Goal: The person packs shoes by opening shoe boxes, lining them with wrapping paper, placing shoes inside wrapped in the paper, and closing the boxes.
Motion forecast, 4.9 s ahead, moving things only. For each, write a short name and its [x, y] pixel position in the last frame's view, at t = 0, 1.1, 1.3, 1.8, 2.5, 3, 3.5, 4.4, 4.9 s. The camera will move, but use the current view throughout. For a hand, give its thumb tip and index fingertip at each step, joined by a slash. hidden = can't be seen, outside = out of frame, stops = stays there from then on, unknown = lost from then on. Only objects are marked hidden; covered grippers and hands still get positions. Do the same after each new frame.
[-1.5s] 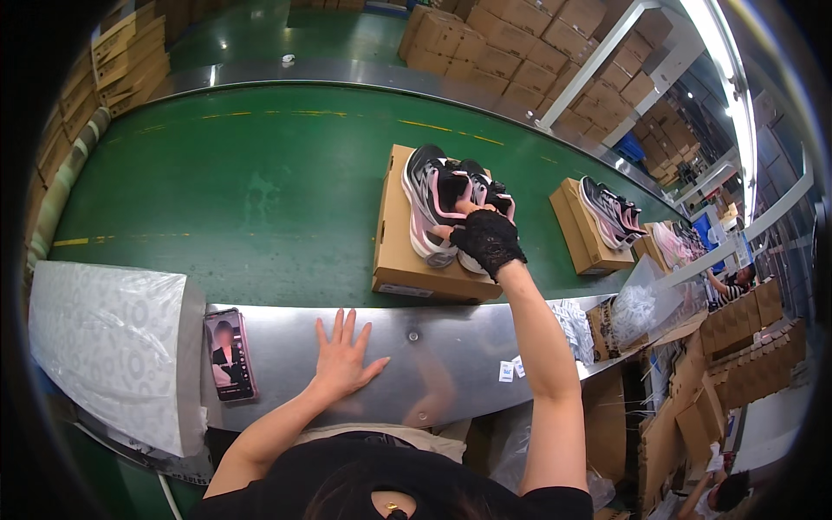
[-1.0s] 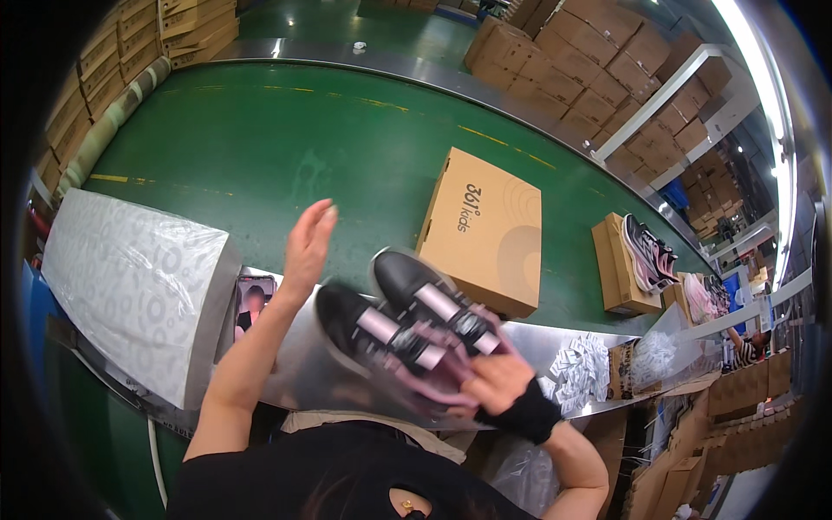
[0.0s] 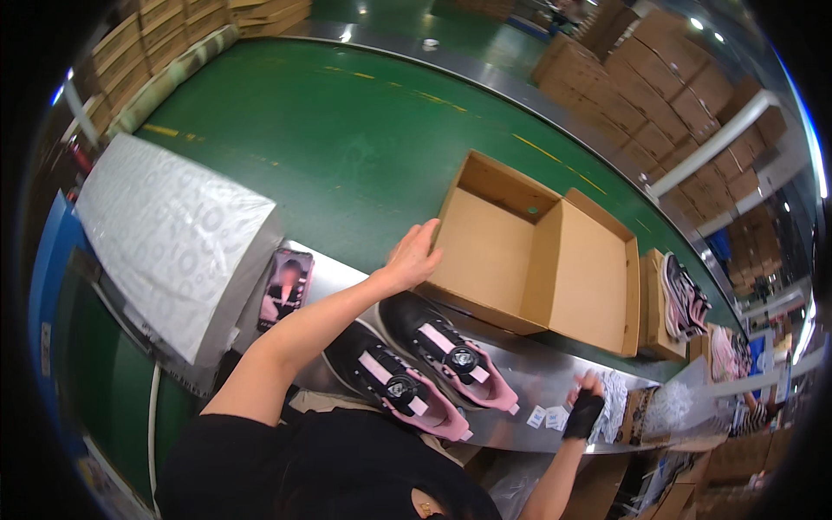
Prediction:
black and pink sneaker: [393, 385] [393, 385] [393, 385] [393, 385] [393, 385] [393, 385] [393, 385] [571, 177] [495, 236]
brown 361 kids shoe box: [533, 257] [519, 263] [517, 263] [497, 280] stops
white patterned wrapping paper sheet: [175, 240] [169, 247] [172, 249] [291, 184] [516, 205] [510, 229] [540, 242] [503, 198] [455, 215]
left hand: [439, 250]/[433, 218] [184, 256]/[173, 239] [161, 241]/[159, 243] [345, 57]/[339, 73] [411, 232]/[423, 192] [359, 220]/[379, 199] [381, 199]/[378, 205] [339, 175]/[340, 173] [332, 123]/[336, 136]
right hand: [588, 376]/[583, 375] [573, 345]/[589, 322] [567, 356]/[571, 339] [457, 317]/[493, 236] [693, 327]/[690, 316] [661, 358]/[656, 352] [608, 379]/[611, 370] [573, 236]/[593, 200] [509, 256]/[507, 268]

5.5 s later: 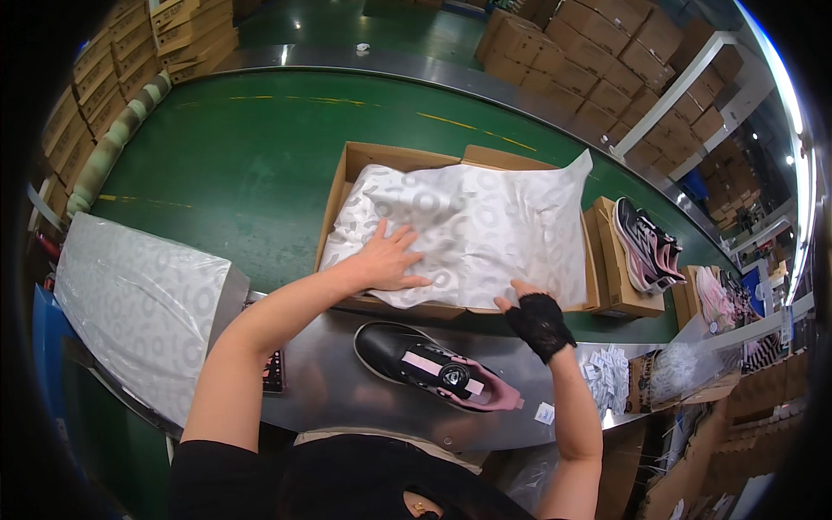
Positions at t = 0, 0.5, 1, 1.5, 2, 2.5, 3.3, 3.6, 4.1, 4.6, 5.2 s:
black and pink sneaker: hidden hidden hidden hidden hidden hidden hidden hidden [541, 238] [523, 267] [400, 410]
black and pink sneaker: [435, 368] [448, 375] [410, 235] [423, 235] hidden hidden hidden hidden hidden hidden hidden
brown 361 kids shoe box: [458, 234] [461, 240] [461, 240] [467, 237] [393, 229] [386, 234] [145, 507] [145, 507] hidden hidden hidden
brown 361 kids shoe box: [616, 266] [616, 266] [616, 266] [616, 266] [616, 266] [616, 266] [590, 269] [558, 279] [547, 302] stops
black and pink sneaker: [660, 250] [660, 250] [660, 250] [660, 250] [660, 250] [660, 250] [660, 250] [660, 250] [660, 250] [576, 246] [431, 362]
left hand: [421, 284]/[420, 250] [411, 390]/[431, 325] [392, 270]/[381, 229] [422, 230]/[417, 242] [340, 234]/[338, 241] [309, 213]/[335, 218] [75, 371]/[90, 365] [211, 280]/[211, 254] [404, 379]/[397, 347] [382, 349]/[375, 326] [437, 334]/[431, 330]
right hand: [498, 303]/[514, 286] [498, 383]/[489, 394] [498, 346]/[487, 339] [490, 292]/[489, 283] [455, 289]/[439, 262] [496, 266]/[497, 227] [596, 285]/[592, 291] [547, 294]/[544, 307] [545, 297]/[570, 266] [558, 301]/[567, 292] [476, 352]/[487, 322]

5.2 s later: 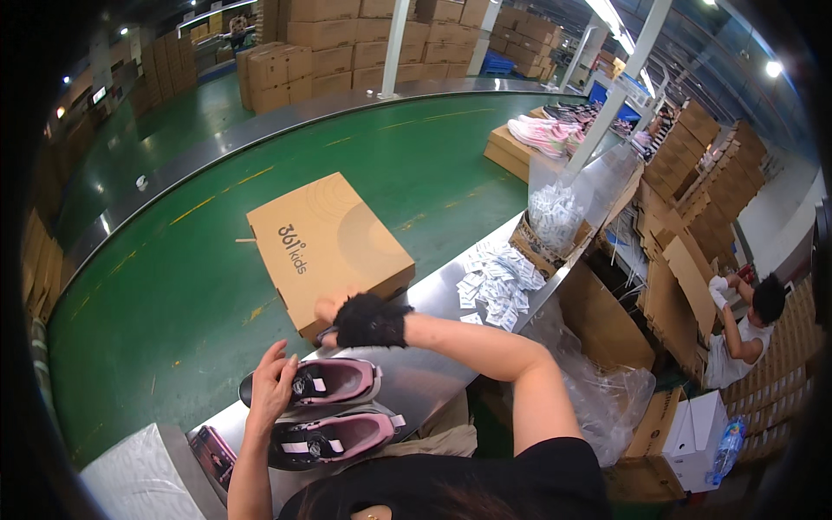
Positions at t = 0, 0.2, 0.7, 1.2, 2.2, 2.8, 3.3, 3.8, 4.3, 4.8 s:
brown 361 kids shoe box: [330, 251] [330, 252] [270, 249] [305, 263] [299, 272] [293, 275] [316, 282] stops
white patterned wrapping paper sheet: [130, 481] [130, 481] [130, 481] [130, 481] [150, 506] [150, 510] [142, 367] [247, 294] [290, 258] [277, 248]
left hand: [294, 362]/[295, 363] [292, 360]/[289, 352] [265, 341]/[251, 319] [246, 355]/[238, 336] [181, 505]/[155, 502] unknown
right hand: [337, 351]/[326, 322] [340, 314]/[327, 280] [339, 289]/[346, 246] [441, 326]/[446, 309] [324, 309]/[318, 290] [318, 342]/[305, 323] [252, 369]/[230, 322] [431, 156]/[435, 171] [495, 195]/[497, 205] [381, 436]/[377, 427]

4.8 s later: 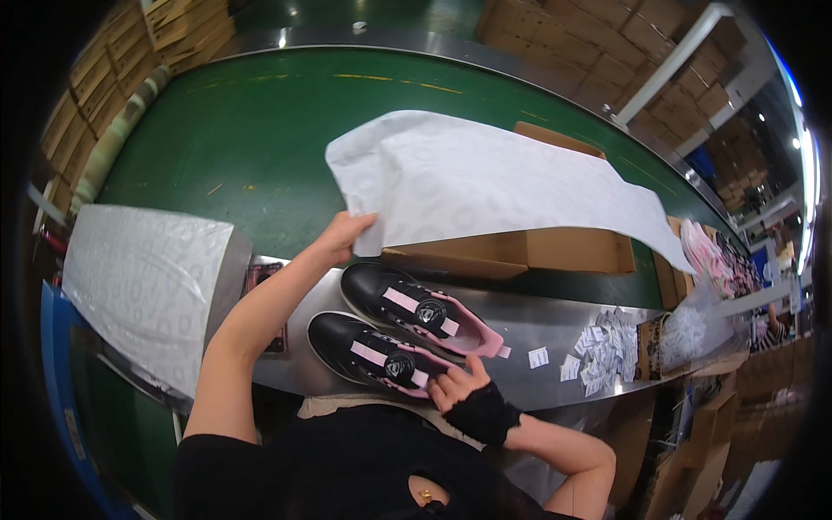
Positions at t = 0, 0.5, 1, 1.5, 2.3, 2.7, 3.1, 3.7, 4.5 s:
black and pink sneaker: [380, 359] [488, 138] [386, 240] hidden hidden hidden hidden hidden hidden
brown 361 kids shoe box: [520, 247] [520, 247] [520, 247] [474, 206] [475, 209] [461, 209] [487, 193] [415, 189] [228, 174]
black and pink sneaker: [420, 312] [420, 312] [420, 312] [420, 312] [440, 231] [431, 186] [451, 202] hidden hidden
white patterned wrapping paper sheet: [494, 182] [441, 165] [482, 153] [473, 202] [511, 208] [511, 208] [511, 208] hidden hidden
left hand: [373, 214]/[375, 216] [297, 200]/[301, 195] [437, 159]/[441, 154] [419, 245]/[412, 219] [399, 268]/[401, 216] [419, 165]/[415, 182] [387, 159]/[392, 167] [358, 194]/[358, 204] [132, 261]/[154, 237]
right hand: [438, 398]/[442, 389] [492, 174]/[487, 190] [405, 231]/[410, 227] [482, 284]/[502, 286] [499, 309]/[513, 283] [479, 329]/[486, 312] [510, 253]/[511, 254] [481, 263]/[469, 230] [488, 269]/[488, 248]

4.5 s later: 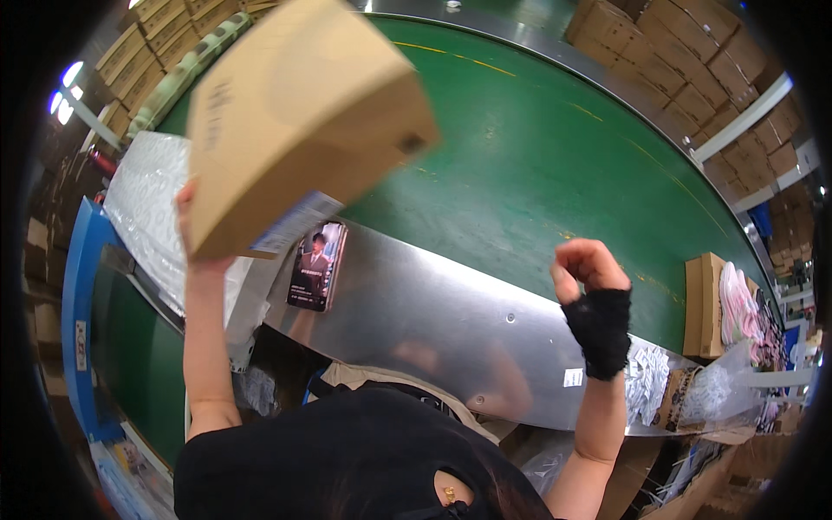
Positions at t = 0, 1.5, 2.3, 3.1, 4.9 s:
left hand: [187, 189]/[216, 170] [369, 252]/[378, 191] [448, 316]/[451, 305] [445, 317]/[448, 309] [448, 322]/[449, 313]
right hand: [561, 276]/[566, 255] [477, 515]/outside unknown

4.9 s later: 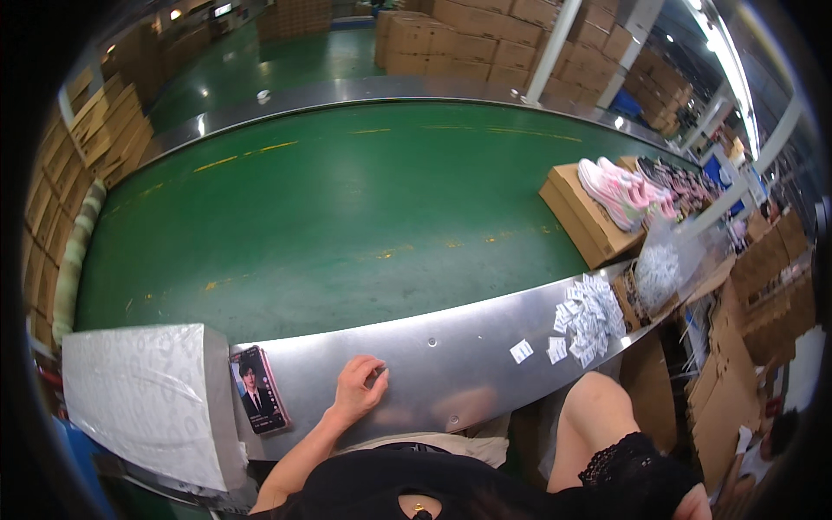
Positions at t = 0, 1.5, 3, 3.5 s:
left hand: [381, 375]/[377, 367] [392, 356]/[396, 356] [383, 354]/[380, 351] [383, 354]/[380, 350]

